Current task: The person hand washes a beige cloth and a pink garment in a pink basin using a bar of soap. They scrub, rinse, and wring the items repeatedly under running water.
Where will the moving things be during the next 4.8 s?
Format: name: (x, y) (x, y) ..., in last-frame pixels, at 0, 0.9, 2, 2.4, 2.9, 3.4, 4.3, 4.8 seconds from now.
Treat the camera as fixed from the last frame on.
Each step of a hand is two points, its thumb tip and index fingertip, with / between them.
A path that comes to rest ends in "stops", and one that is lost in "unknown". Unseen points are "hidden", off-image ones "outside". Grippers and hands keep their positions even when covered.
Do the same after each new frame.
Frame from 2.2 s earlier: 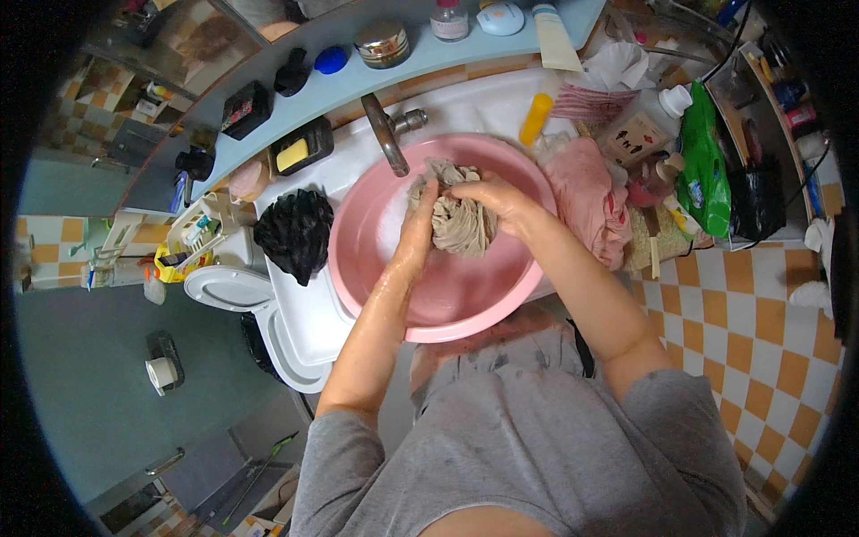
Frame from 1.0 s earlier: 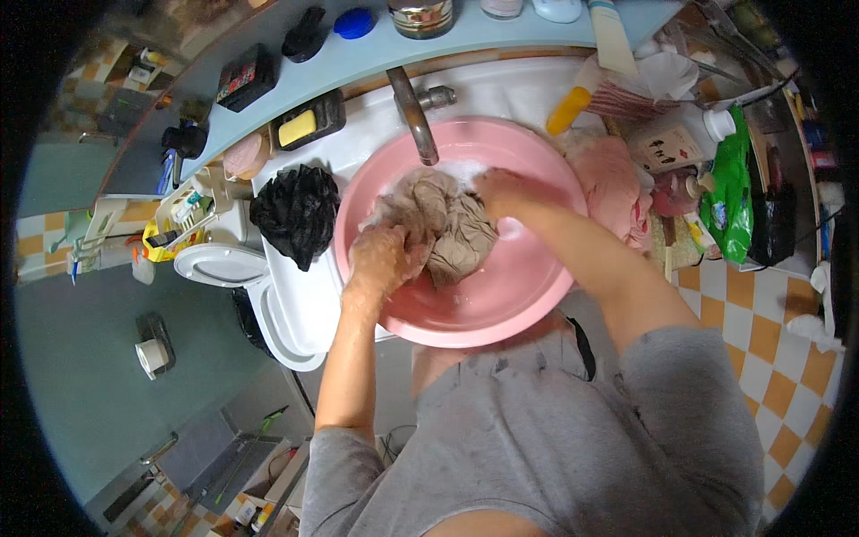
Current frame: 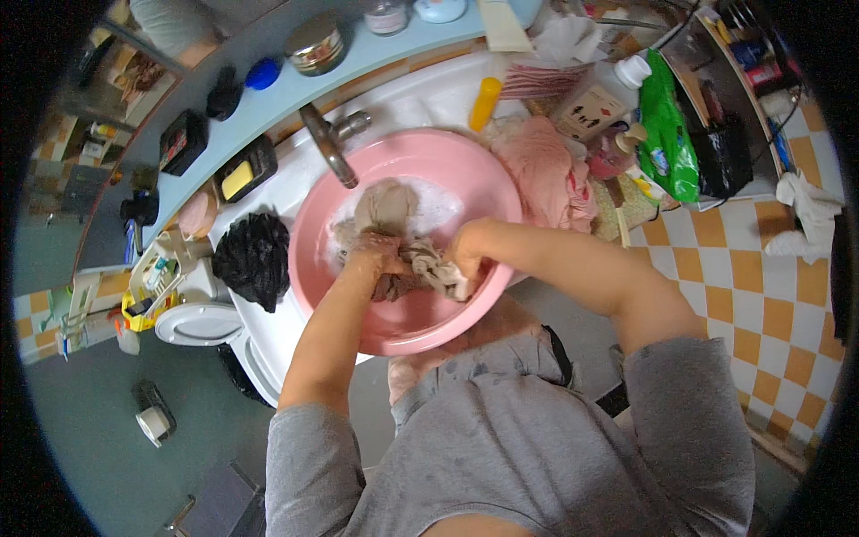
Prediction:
beige cloth: (400, 242) (393, 231) (370, 314) stops
pink garment: (548, 175) (537, 175) (629, 110) (423, 190) (373, 231) (369, 196) (370, 220) (332, 191)
white bar of soap: (459, 282) (433, 263) stops
left hand: (408, 272)/(392, 251) (396, 243)/(387, 242) (458, 264)/(420, 192) (289, 265)/(289, 237) (244, 293)/(248, 279) (211, 338)/(211, 309) (282, 285)/(260, 255) (268, 329)/(243, 271)
right hand: (481, 287)/(468, 282) (542, 172)/(543, 146) (770, 109)/(765, 61) (550, 129)/(521, 75) (443, 136)/(461, 127) (551, 14)/outside (396, 162)/(375, 161) unknown

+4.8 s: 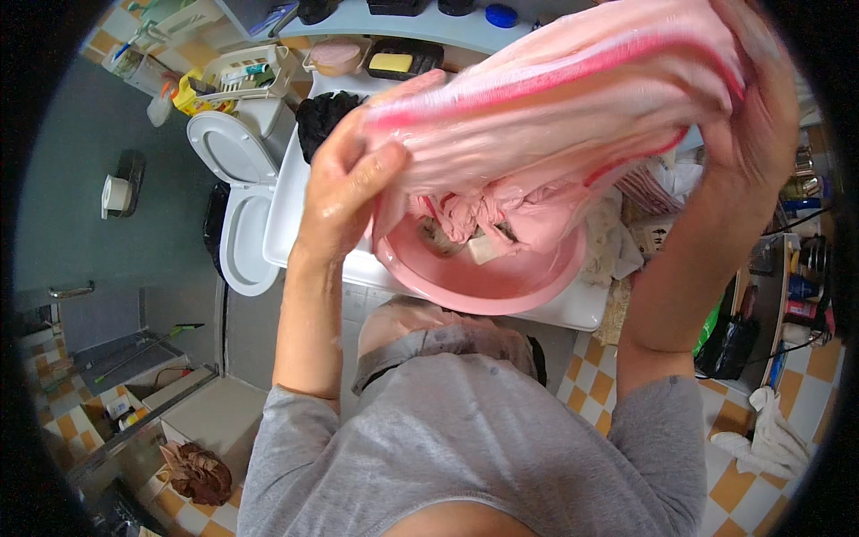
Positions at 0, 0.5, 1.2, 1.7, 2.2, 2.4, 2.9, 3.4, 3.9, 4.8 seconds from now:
pink garment: (537, 128) (453, 160) (391, 134) (408, 141) (464, 187) (515, 168) (531, 143) (510, 148) (425, 175) (451, 176)
left hand: (406, 163)/(411, 111) (356, 119)/(378, 107) (251, 66)/(317, 18) (296, 36)/(336, 12) (379, 127)/(372, 112) (433, 161)/(432, 126) (382, 122)/(392, 104) (354, 101)/(359, 100) (344, 128)/(361, 116) (285, 138)/(310, 115)

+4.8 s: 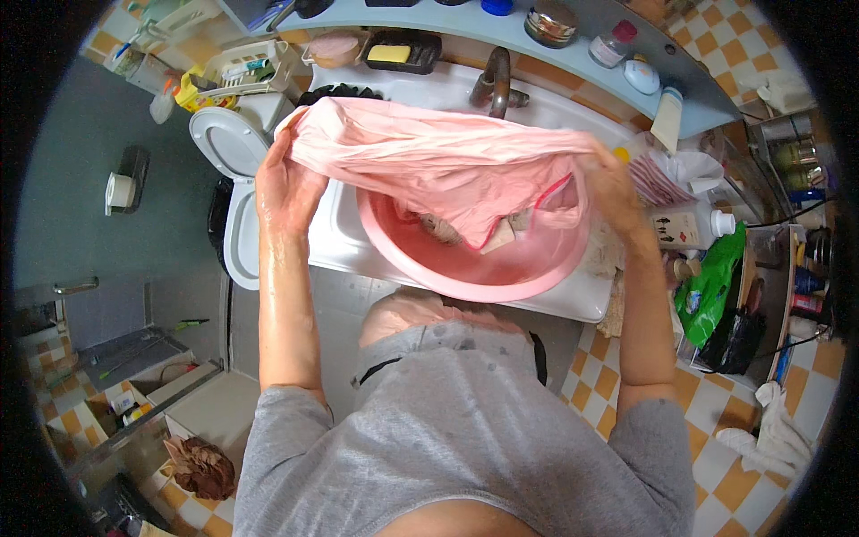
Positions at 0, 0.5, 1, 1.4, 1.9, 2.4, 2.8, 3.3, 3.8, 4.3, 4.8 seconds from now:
pink garment: (450, 161) (575, 203) (569, 194) (485, 184) (476, 208) (491, 198) (460, 208) (454, 214) (565, 184) (510, 167) (400, 119)
left hand: (284, 127)/(308, 105) (461, 217)/(469, 202) (422, 147)/(418, 137) (435, 235)/(451, 197) (440, 185)/(433, 180) (497, 225)/(511, 210) (524, 312)/(530, 304) (539, 320)/(544, 318) (513, 252)/(516, 223) (468, 124)/(473, 112) (253, 42)/outside
right hand: (579, 160)/(565, 137) (820, 240)/(817, 192) unknown

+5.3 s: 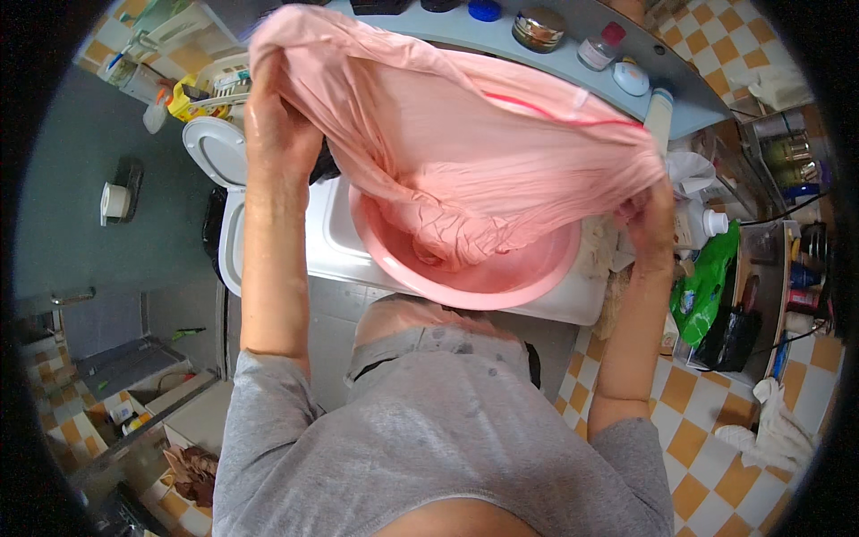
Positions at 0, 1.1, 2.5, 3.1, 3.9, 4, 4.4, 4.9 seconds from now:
pink garment: (463, 154) (432, 207) (509, 226) (463, 221) (406, 200) (391, 188) (478, 170) (452, 208)
left hand: (266, 52)/(290, 32) (321, 175)/(345, 164) (472, 337)/(486, 323) (390, 159)/(390, 169) (303, 120)/(325, 106) (280, 111)/(304, 94) (292, 116)/(312, 108) (389, 153)/(389, 142)
right hand: (641, 172)/(622, 156) (577, 194)/(566, 179) (573, 174)/(546, 162) (552, 150)/(530, 156) (441, 241)/(429, 224) (446, 244)/(436, 237) (596, 190)/(581, 170) (484, 271)/(467, 260)

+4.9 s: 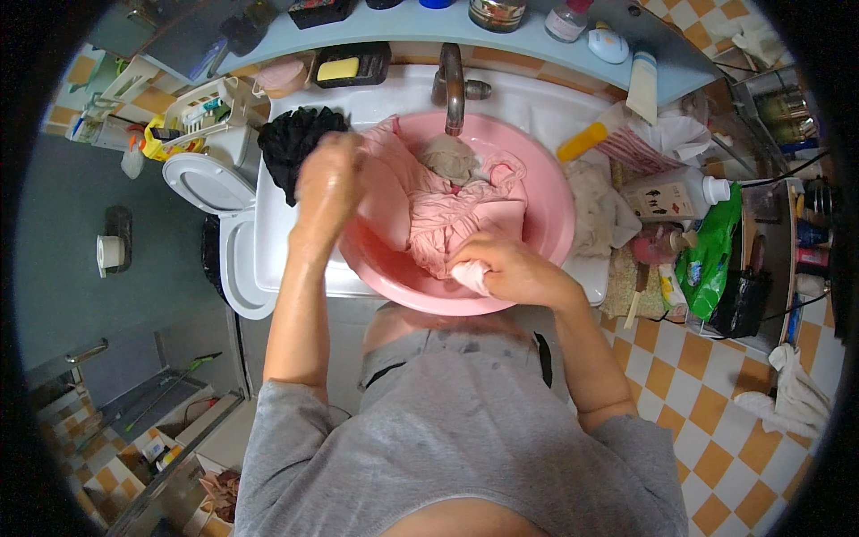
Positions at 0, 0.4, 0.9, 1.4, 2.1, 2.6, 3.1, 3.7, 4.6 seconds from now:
pink garment: (436, 212) (441, 210) (479, 195) (380, 184) (426, 200) (427, 200) (442, 192) (394, 196) (399, 196)
white bar of soap: hidden hidden hidden hidden (459, 241) (497, 229) (530, 183) (432, 229) (496, 157)
left hand: (364, 164)/(362, 152) (485, 205)/(483, 197) (476, 173)/(487, 162) (207, 126)/(235, 98) (399, 205)/(392, 141) (388, 203)/(456, 156) (463, 159)/(497, 167) (463, 166)/(503, 160) (466, 182)/(497, 182)
right hand: (477, 273)/(458, 264) (593, 216)/(594, 189) (578, 169)/(570, 139) (514, 223)/(507, 217) (478, 248)/(459, 224) (495, 194)/(464, 193) (510, 178)/(515, 157) (428, 220)/(442, 188) (477, 168)/(499, 142)

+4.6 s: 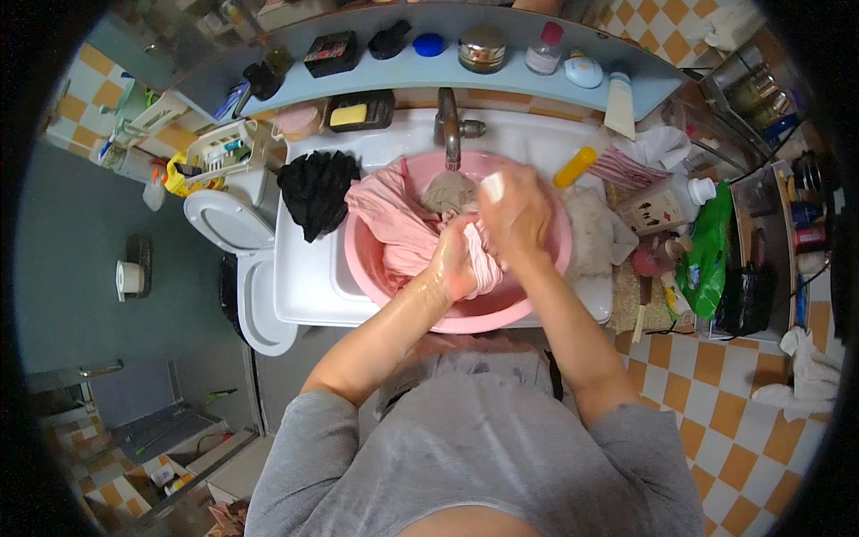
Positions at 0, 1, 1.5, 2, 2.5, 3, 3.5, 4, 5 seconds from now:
pink garment: (409, 228) (449, 230) (444, 229) (413, 223) (414, 230) (409, 228) (433, 236) (409, 223) (416, 218)
white bar of soap: (494, 188) (579, 218) (549, 232) (513, 217) (479, 203) (469, 216) (524, 244) (424, 282) (429, 264)
left hand: (469, 212)/(496, 210) (477, 194)/(514, 193) (502, 221)/(520, 223) (468, 191)/(498, 199) (494, 225)/(504, 237) (495, 217)/(506, 224) (492, 215)/(508, 228) (464, 206)/(481, 208) (489, 214)/(501, 213)
right hand: (478, 200)/(496, 175) (571, 179)/(553, 167) (534, 210)/(533, 191) (465, 251)/(467, 237) (473, 206)/(480, 189) (455, 228)/(464, 209) (505, 193)/(497, 198) (442, 247)/(443, 233) (443, 250)/(449, 226)

